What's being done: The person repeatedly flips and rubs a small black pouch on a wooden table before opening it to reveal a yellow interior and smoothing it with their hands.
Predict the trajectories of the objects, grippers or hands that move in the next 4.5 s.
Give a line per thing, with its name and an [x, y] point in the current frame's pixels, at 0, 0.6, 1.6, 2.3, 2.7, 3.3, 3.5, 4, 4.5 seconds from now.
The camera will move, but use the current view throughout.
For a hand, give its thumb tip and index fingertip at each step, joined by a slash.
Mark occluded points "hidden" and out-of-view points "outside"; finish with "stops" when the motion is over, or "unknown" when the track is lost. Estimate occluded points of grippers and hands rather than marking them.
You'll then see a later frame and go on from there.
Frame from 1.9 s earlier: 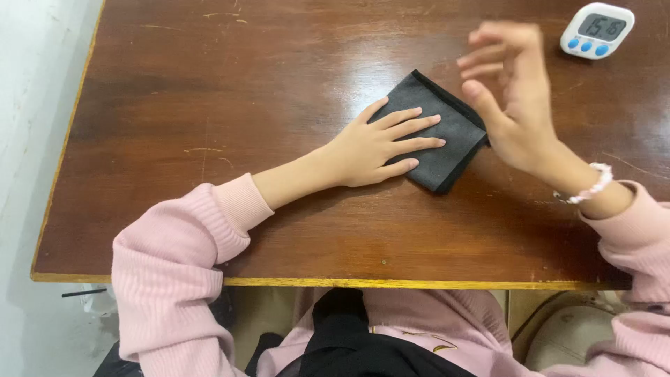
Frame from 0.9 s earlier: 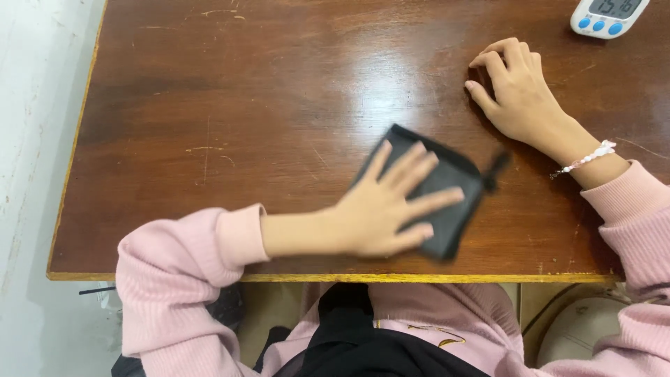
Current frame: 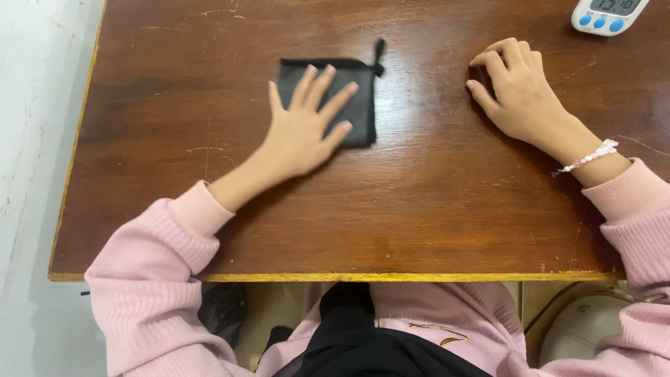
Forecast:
small black fabric pouch: [327, 104] [334, 105] [364, 130] [389, 170] [371, 136] [342, 115] [384, 206] [323, 110] [326, 120]
left hand: [347, 127]/[351, 85] [352, 131]/[362, 90] [373, 162]/[391, 120] [393, 203]/[415, 162] [380, 170]/[399, 128] [361, 143]/[372, 103] [392, 246]/[416, 206] [353, 128]/[352, 93] [357, 141]/[352, 99]

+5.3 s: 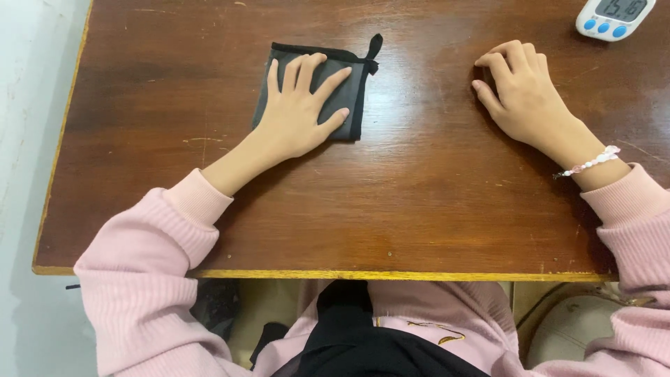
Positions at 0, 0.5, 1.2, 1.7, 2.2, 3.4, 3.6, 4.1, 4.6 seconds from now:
small black fabric pouch: [313, 92] [360, 155] [310, 90] [364, 161] [315, 95] [343, 132] [349, 135] [309, 90] [361, 160]
left hand: [344, 116]/[345, 71] [387, 192]/[412, 156] [343, 114]/[348, 68] [385, 197]/[413, 154] [343, 111]/[353, 70] [371, 161]/[388, 113] [375, 164]/[395, 122] [340, 110]/[343, 65] [388, 196]/[409, 149]
right hand: [475, 86]/[482, 68] [477, 87]/[483, 68] [476, 88]/[482, 70] [475, 87]/[481, 69] [614, 31]/[620, 21] [487, 81]/[490, 45] stops

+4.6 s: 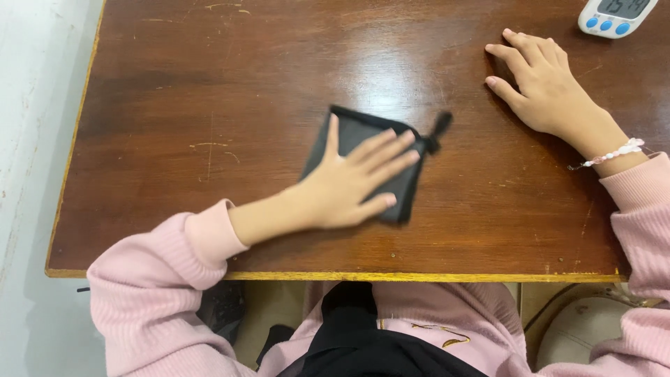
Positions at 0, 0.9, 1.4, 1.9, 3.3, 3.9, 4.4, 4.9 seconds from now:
small black fabric pouch: [363, 164] [313, 93] [373, 177] [339, 116] [341, 153] [312, 125] [353, 175] [344, 154]
left hand: [391, 200]/[411, 152] [342, 111]/[347, 69] [395, 218]/[422, 174] [360, 133]/[361, 94] [370, 194]/[375, 151] [353, 118]/[347, 82] [389, 195]/[412, 154] [376, 171]/[395, 129]

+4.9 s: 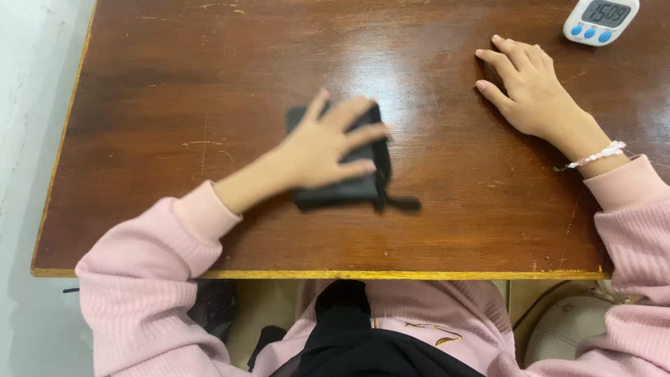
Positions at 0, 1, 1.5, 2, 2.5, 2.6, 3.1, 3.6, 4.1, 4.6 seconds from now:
small black fabric pouch: [338, 154] [326, 150] [340, 174] [345, 175] [316, 136] [317, 136] [355, 190] [320, 139] [339, 170] [340, 171]
left hand: [369, 171]/[388, 130] [362, 138]/[358, 94] [380, 178]/[384, 126] [381, 177]/[403, 140] [355, 130]/[359, 106] [355, 132]/[363, 108] [389, 216]/[417, 181] [359, 152]/[379, 123] [375, 202]/[392, 165] [372, 179]/[391, 154]

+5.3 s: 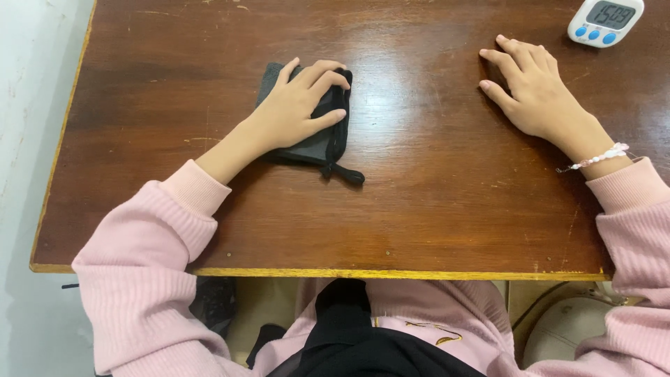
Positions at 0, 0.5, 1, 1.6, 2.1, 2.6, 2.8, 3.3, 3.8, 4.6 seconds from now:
small black fabric pouch: [301, 113] [340, 165] [319, 132] [348, 174] [325, 135] [331, 151] [344, 171] [329, 140] [314, 123] [328, 141]
left hand: [343, 118]/[345, 89] [384, 186]/[403, 139] [357, 130]/[365, 85] [383, 206]/[411, 174] [351, 144]/[374, 102] [370, 178]/[389, 125] [374, 198]/[408, 157] [346, 139]/[386, 116] [344, 124]/[363, 111] [359, 149]/[357, 131]

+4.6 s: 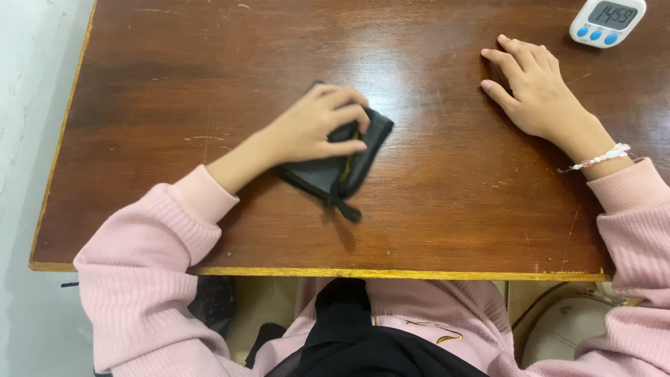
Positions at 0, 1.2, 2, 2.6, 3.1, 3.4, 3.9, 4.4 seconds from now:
small black fabric pouch: [329, 140] [345, 171] [314, 133] [349, 180] [321, 132] [342, 164] [353, 177] [314, 115]
left hand: [360, 148]/[358, 130] [386, 203]/[385, 181] [346, 149]/[349, 131] [377, 190]/[392, 174] [353, 132]/[363, 117] [374, 180]/[388, 162] [389, 190]/[401, 157] [346, 121]/[355, 86]

